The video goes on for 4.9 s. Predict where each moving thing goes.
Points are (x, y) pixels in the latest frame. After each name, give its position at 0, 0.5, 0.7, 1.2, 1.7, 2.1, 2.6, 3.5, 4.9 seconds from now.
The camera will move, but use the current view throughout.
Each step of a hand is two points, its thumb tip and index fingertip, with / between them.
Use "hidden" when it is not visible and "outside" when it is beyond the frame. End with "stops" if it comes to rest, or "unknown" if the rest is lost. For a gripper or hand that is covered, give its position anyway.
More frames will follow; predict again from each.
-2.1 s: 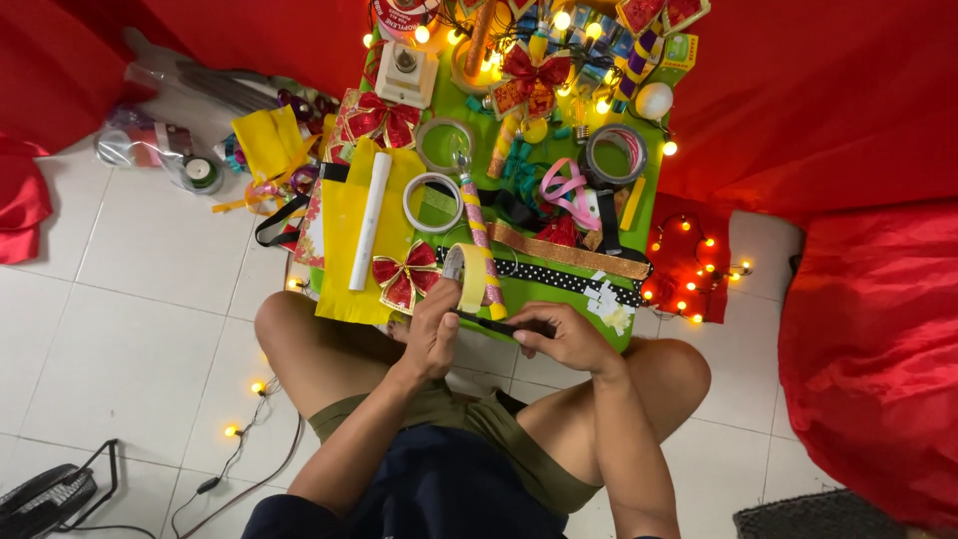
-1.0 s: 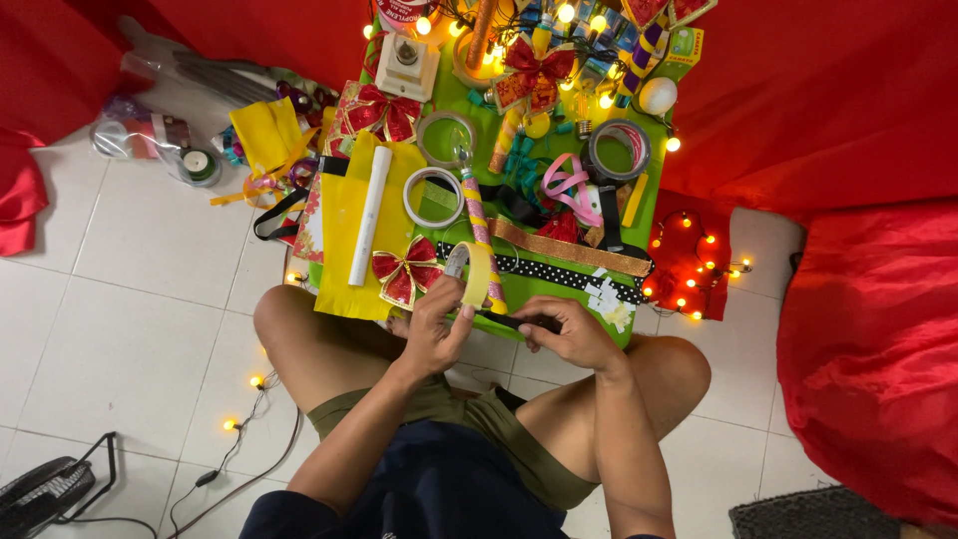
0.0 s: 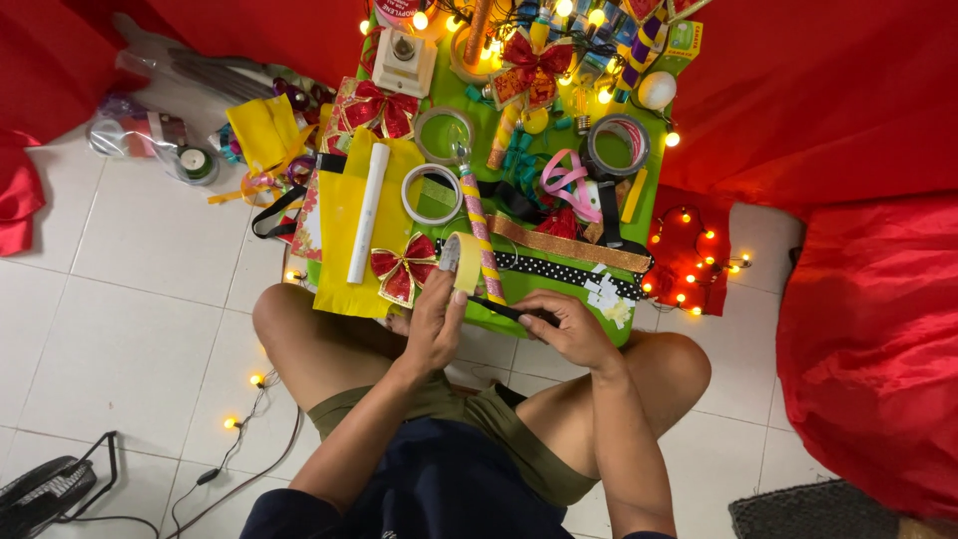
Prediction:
pale yellow masking tape roll: (461, 264) (453, 260) (430, 250) (372, 244) (430, 302) (487, 336) (556, 280) stops
black utility knife: (506, 310) (505, 307) (537, 284) (556, 278) (545, 274) stops
small piece of masking tape: hidden hidden hidden hidden hidden (435, 331) (414, 305) (452, 328) (479, 335)
left hand: (460, 289)/(481, 293) (449, 285)/(474, 286) (423, 281)/(455, 278) (344, 260)/(395, 250) (417, 320)/(436, 322) (429, 330)/(456, 311) (411, 307)/(435, 292) (453, 326)/(467, 304) (379, 265)/(393, 259)
right hand: (526, 317)/(512, 311) (521, 315)/(509, 306) (548, 299)/(540, 288) (558, 290)/(563, 276) (496, 313)/(502, 289) (496, 360)/(501, 336) (534, 309)/(552, 299) (467, 327)/(460, 326) (490, 332)/(485, 326)

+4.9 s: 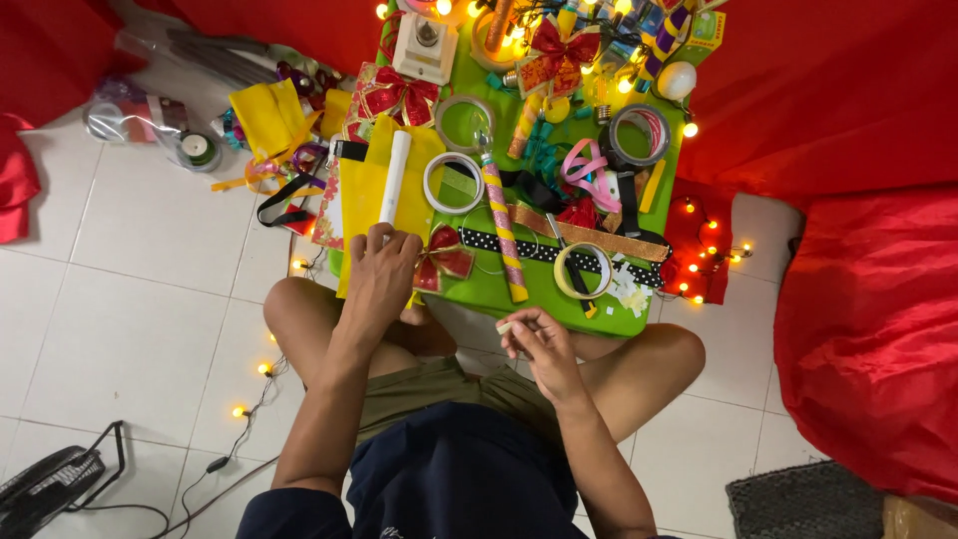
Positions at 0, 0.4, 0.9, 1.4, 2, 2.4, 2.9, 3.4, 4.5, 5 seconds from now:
red bow with gold trim: (433, 259) (448, 286) (453, 284) (461, 290) stops
small piece of masking tape: (504, 328) (466, 300) (463, 304) (465, 302) (467, 303) (468, 304) (468, 300) (467, 300) hidden hidden
left hand: (403, 259)/(417, 252) (428, 286)/(438, 272) (434, 287)/(444, 275) (442, 289)/(450, 279) (441, 292)/(449, 280) (442, 292)/(450, 282) (444, 293)/(451, 283) (442, 294)/(448, 284) (457, 296)/(455, 288) (457, 296)/(453, 289)
right hand: (516, 325)/(509, 319) (478, 297)/(478, 288) (475, 302)/(474, 289) (478, 298)/(477, 293) stops

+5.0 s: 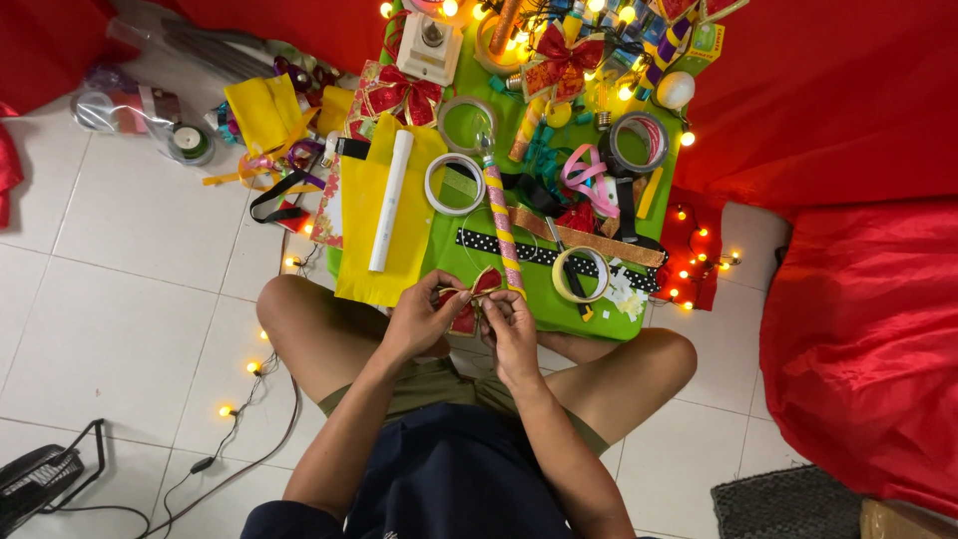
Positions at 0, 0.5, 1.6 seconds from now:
red bow with gold trim: (472, 299) (469, 303) (591, 223)
left hand: (466, 299)/(463, 292) (466, 299)/(462, 292) (498, 232)/(482, 213)
right hand: (487, 301)/(493, 298) (487, 307)/(492, 300) (603, 221)/(623, 210)

